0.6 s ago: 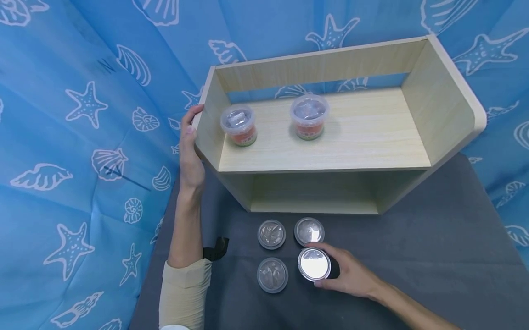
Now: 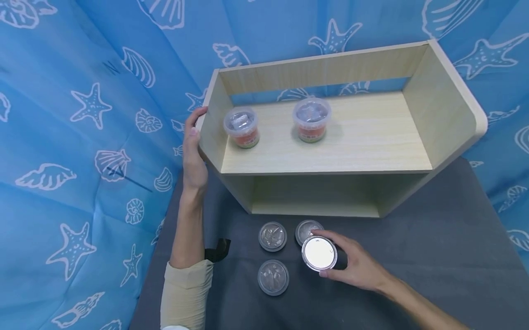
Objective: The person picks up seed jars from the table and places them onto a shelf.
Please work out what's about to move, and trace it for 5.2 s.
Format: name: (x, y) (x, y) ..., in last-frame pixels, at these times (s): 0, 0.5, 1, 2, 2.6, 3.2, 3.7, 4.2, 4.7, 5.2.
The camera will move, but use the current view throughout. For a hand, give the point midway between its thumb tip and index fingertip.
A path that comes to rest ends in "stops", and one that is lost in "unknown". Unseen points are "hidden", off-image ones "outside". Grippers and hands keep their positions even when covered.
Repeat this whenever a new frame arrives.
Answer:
clear plastic seed jar: (319, 253) (327, 237) (332, 229) (355, 199) (367, 169) (373, 138) (373, 123) (372, 119) stops
right hand: (321, 252) (329, 236) (335, 228) (362, 197) (374, 167) (381, 132) (382, 115) (382, 110) (381, 106) (391, 101)

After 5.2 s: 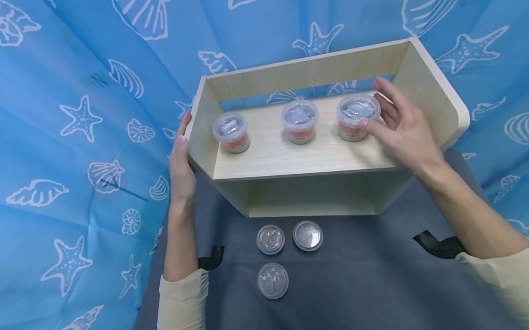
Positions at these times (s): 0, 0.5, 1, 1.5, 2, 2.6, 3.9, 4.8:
left hand: (191, 125) (197, 132) (206, 165) (222, 206) (246, 232) (265, 254) (282, 284) (283, 283)
right hand: (375, 100) (379, 98) (407, 93) (439, 89) (454, 84) (449, 87) (451, 95) (453, 91)

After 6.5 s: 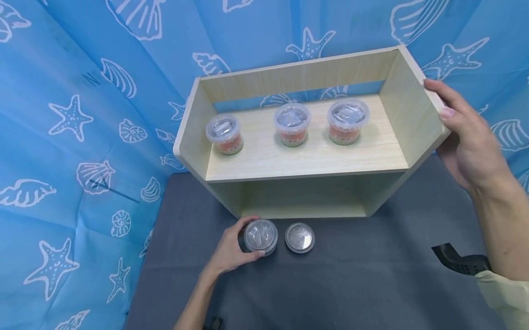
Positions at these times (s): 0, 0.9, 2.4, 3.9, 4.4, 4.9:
clear plastic seed jar: (260, 237) (258, 210) (258, 205) stops
left hand: (266, 235) (263, 208) (263, 202) (262, 230) (270, 240) (271, 241)

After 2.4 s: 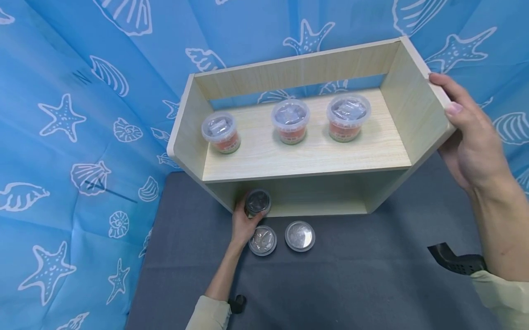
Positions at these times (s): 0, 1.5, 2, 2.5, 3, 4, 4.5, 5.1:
clear plastic seed jar: (262, 240) (262, 240) (263, 242) (263, 241) (264, 238) (272, 216) (288, 204) (298, 200)
left hand: (262, 200) (261, 229) (269, 240) (271, 240) (272, 237) (281, 214) (297, 200) (306, 197)

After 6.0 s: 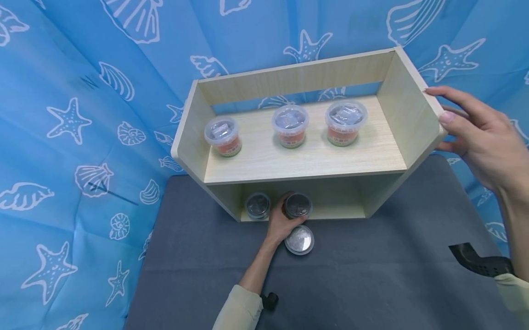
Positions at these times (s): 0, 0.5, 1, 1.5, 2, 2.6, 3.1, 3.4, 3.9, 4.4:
clear plastic seed jar: (299, 239) (299, 239) (299, 239) (299, 239) (299, 239) (298, 240) (304, 241) (309, 239) (324, 235) (333, 229)
left hand: (304, 204) (304, 203) (303, 202) (296, 216) (299, 233) (304, 240) (310, 239) (316, 236) (330, 232) (339, 227)

